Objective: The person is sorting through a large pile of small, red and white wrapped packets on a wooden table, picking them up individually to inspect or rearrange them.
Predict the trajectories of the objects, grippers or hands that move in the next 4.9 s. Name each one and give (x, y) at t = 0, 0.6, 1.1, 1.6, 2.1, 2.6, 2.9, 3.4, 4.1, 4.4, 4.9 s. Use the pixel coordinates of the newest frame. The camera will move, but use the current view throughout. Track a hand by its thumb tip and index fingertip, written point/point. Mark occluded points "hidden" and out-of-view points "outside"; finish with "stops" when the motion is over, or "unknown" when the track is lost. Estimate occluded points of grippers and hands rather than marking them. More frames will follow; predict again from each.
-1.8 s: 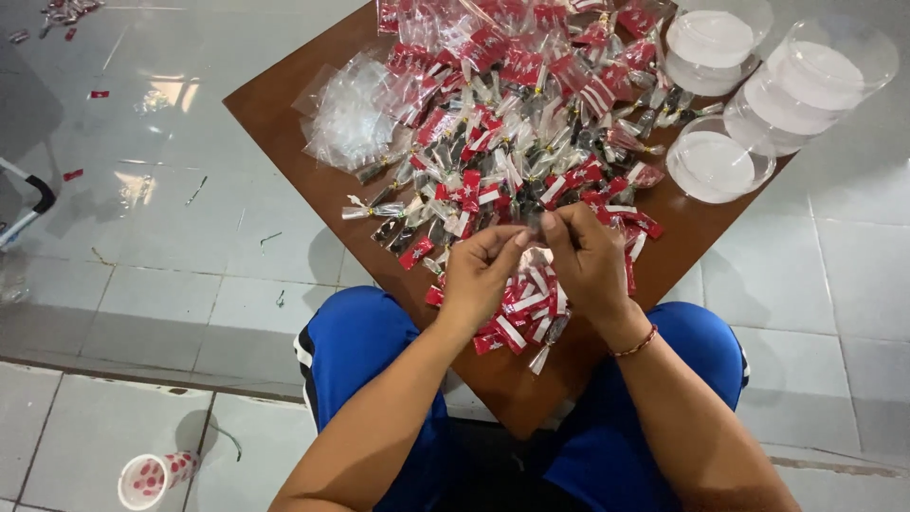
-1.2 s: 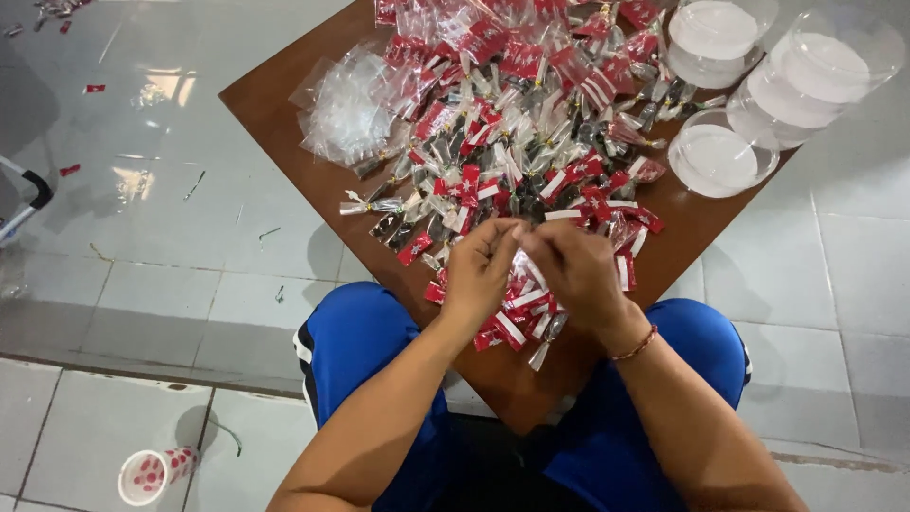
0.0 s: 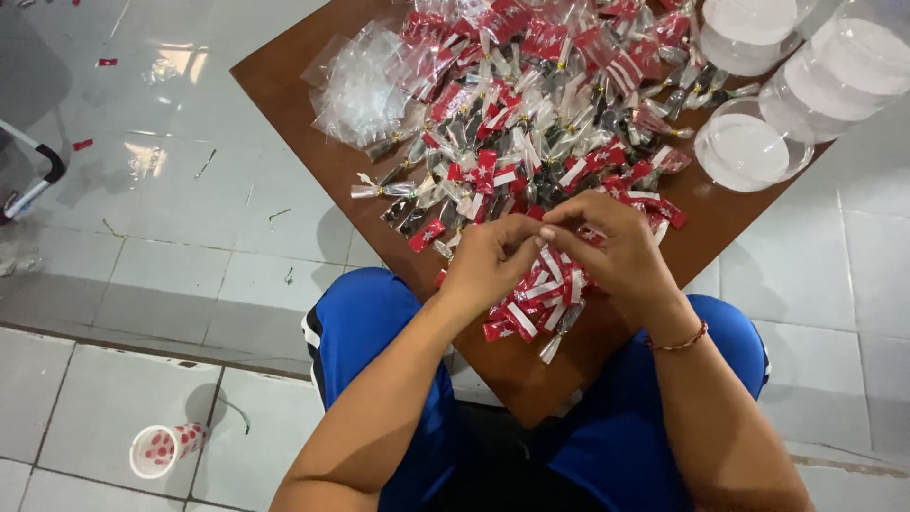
small clear plastic bag: (547, 238) (548, 240) (542, 231) (523, 231) (537, 227) (546, 227) stops
red and white packet: hidden hidden hidden hidden (571, 203) (610, 175) (593, 190) (573, 204) (559, 213) (577, 200) (563, 213)
left hand: (539, 248)/(550, 237) (538, 246)/(553, 229) (527, 230)/(537, 223) (516, 211)/(519, 196) (529, 219)/(527, 197) (537, 228)/(539, 207) stops
right hand: (543, 226)/(548, 214) (547, 231)/(547, 221) (560, 208)/(557, 204) (537, 271)/(549, 250) (583, 194)/(574, 186) (611, 190)/(628, 179) (595, 201)/(606, 187) (595, 204)/(589, 196) (585, 203)/(568, 199) (603, 194)/(589, 189) (582, 204)/(567, 199)

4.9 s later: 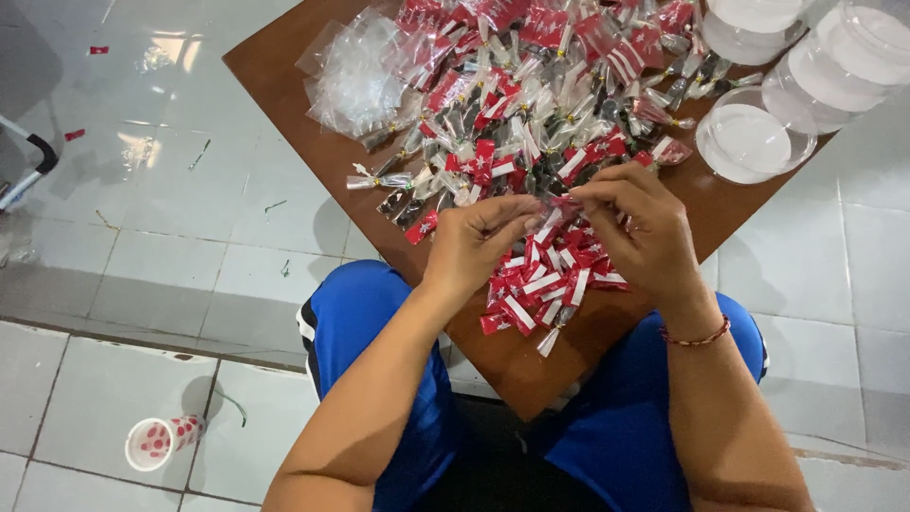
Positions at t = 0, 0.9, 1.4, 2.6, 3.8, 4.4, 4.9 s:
small clear plastic bag: (550, 218) (543, 214) (543, 220) (545, 227) (519, 200) (550, 192) (549, 189)
red and white packet: (566, 203) (581, 193) (555, 210) (548, 222) (517, 204) (530, 202) (528, 199)
red and white packet: hidden hidden hidden hidden (565, 212) (597, 169) (601, 171)
left hand: (534, 221)/(536, 198) (527, 217)/(529, 196) (528, 218)/(533, 196) (544, 234)/(545, 218) (499, 190)/(501, 177) (525, 209)/(516, 186) (519, 205)/(515, 184)
right hand: (585, 194)/(570, 188) (608, 183)/(612, 180) (570, 209)/(572, 193) (568, 212)/(556, 222) (563, 234)/(554, 204) (613, 180)/(611, 163) (616, 180)/(616, 161)

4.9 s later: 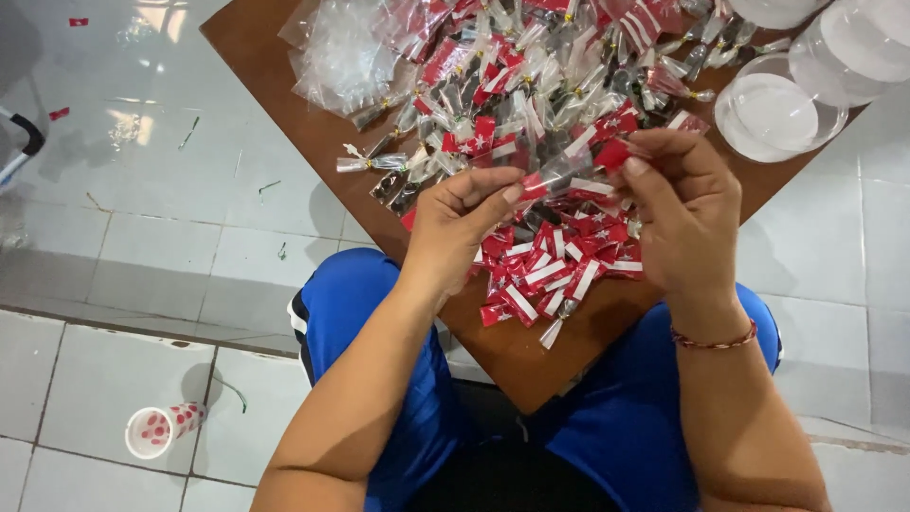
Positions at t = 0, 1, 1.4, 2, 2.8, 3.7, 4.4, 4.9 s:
small clear plastic bag: (555, 175) (562, 189) (567, 192) (561, 202) (555, 207) (545, 184) stops
red and white packet: (532, 186) (539, 201) (539, 209) (539, 216) (533, 226) (519, 198) stops
red and white packet: (613, 155) (585, 172) (566, 192) (557, 196) (538, 213) (497, 179) stops
left hand: (522, 193)/(517, 169) (527, 205)/(535, 187) (531, 211)/(530, 187) (536, 216)/(536, 188) (548, 234)/(544, 210) (517, 189)/(510, 171) stops
right hand: (629, 165)/(630, 144) (611, 178)/(615, 167) (590, 198)/(601, 188) (577, 209)/(588, 197) (574, 222)/(571, 209) (562, 234)/(566, 218) (540, 242)/(553, 213) (559, 235)/(536, 216)

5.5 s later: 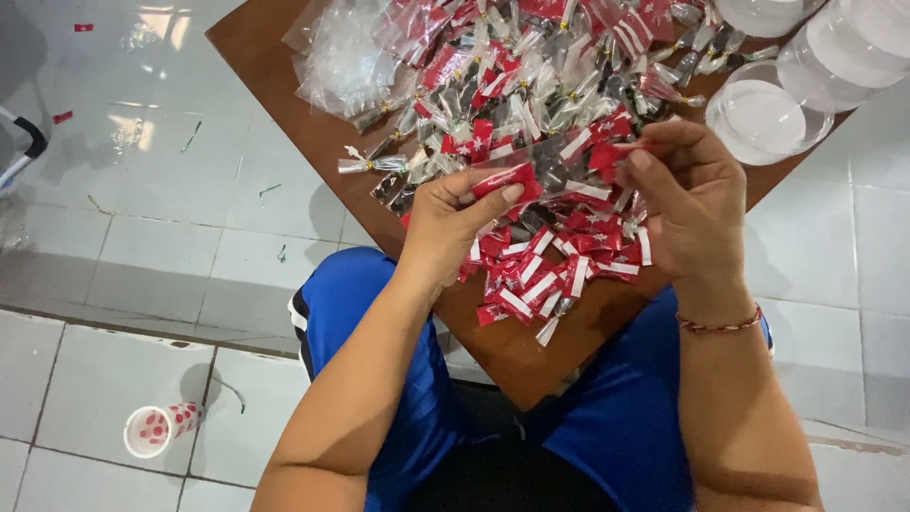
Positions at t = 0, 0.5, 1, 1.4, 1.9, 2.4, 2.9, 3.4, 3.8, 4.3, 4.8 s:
small clear plastic bag: (549, 168) (548, 173) (559, 194) (560, 196) (559, 203) (561, 202) (563, 206) (557, 212) (562, 214) (557, 220) (556, 224)
red and white packet: (526, 191) (526, 193) (531, 210) (534, 212) (535, 216) (532, 219) (531, 223) hidden hidden hidden hidden
red and white packet: (502, 179) (503, 181) (511, 190) (513, 191) (513, 195) (511, 197) hidden hidden hidden hidden hidden
red and white packet: (610, 155) (587, 164) (575, 170) (570, 171) (561, 175) (561, 173) (557, 181) (541, 192) (543, 194) (540, 208) (537, 210)
left hand: (512, 193)/(517, 171) (520, 192)/(511, 169) (528, 205)/(519, 173) (528, 196)/(531, 178) (531, 199)/(534, 175) (528, 200)/(532, 181) (536, 206)/(531, 191) (536, 214)/(534, 197) (538, 216)/(538, 198) (549, 228)/(549, 206) (550, 229)/(552, 212)
right hand: (636, 155)/(647, 135) (609, 170)/(620, 155) (595, 182)/(607, 161) (589, 185)/(604, 172) (578, 185)/(595, 178) (583, 176)/(595, 173) (572, 187)/(596, 163) (560, 195)/(563, 177) (562, 202)/(564, 176) (557, 219)/(571, 201) (562, 219)/(565, 202)

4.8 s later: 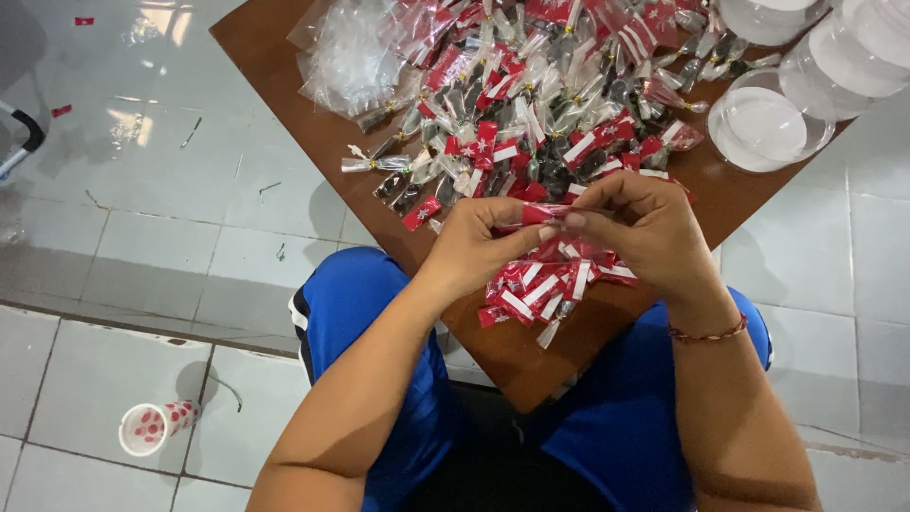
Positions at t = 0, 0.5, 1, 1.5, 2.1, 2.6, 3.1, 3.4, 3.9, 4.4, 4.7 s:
small clear plastic bag: (562, 228) (572, 222) (574, 225) (574, 221) (576, 214) (573, 219) (574, 219) (574, 225) (575, 229) (559, 225) (558, 221)
red and white packet: (543, 213) (550, 201) (547, 206) (548, 203) (557, 192) (553, 197) (552, 196) (548, 204) (544, 210) stops
left hand: (555, 232)/(558, 215) (547, 223)/(550, 203) (555, 227)/(558, 204) (549, 222)/(551, 201) (542, 217)/(545, 192) (550, 219)/(554, 195) (552, 216)/(553, 195) (552, 222)/(555, 196) (556, 231)/(556, 204) stops
right hand: (568, 222)/(571, 206) (581, 206)/(574, 186) (578, 215)/(581, 191) (583, 202)/(581, 182) (599, 190)/(594, 172) (597, 201)/(591, 181) (596, 204)/(585, 181) (579, 207)/(591, 189) (568, 209)/(577, 193) (573, 214)/(566, 206) (568, 215)/(569, 196)

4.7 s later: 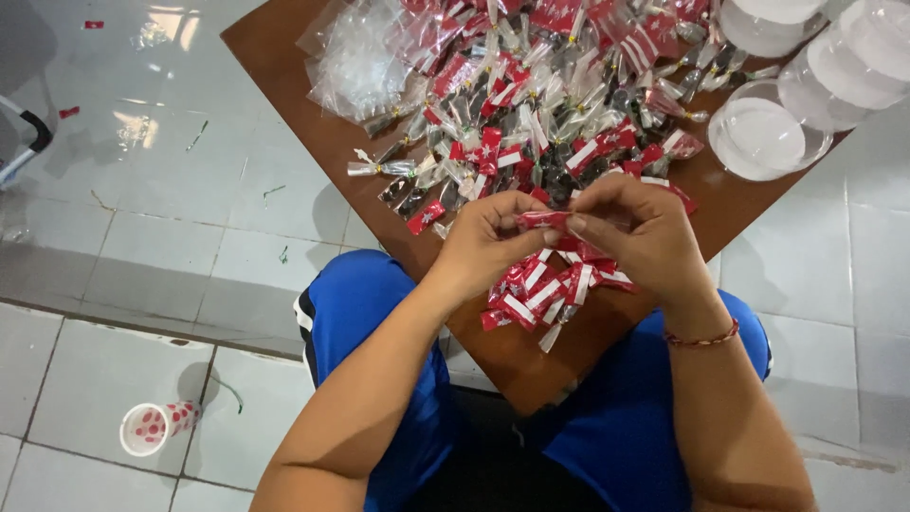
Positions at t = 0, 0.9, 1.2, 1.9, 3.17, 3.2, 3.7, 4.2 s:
small clear plastic bag: (560, 228) (558, 186) (555, 199) (552, 206) (550, 212) stops
red and white packet: hidden (550, 199) (553, 213) (545, 219) hidden hidden hidden hidden
red and white packet: (542, 219) (554, 190) (555, 205) (545, 212) (548, 220) (548, 219) (539, 223) (546, 219)
left hand: (560, 237)/(558, 216) (549, 216)/(537, 186) (532, 201)/(531, 187) (553, 233)/(542, 184) (529, 214)/(530, 200) (528, 213)/(530, 200) (518, 218)/(523, 205) (517, 215)/(528, 204)
right hand: (570, 221)/(572, 203) (596, 190)/(593, 184) (589, 197)/(583, 187) (584, 205)/(574, 198) (574, 206)/(569, 200) (573, 206)/(569, 200) (571, 211)/(564, 207) (580, 212)/(570, 206)

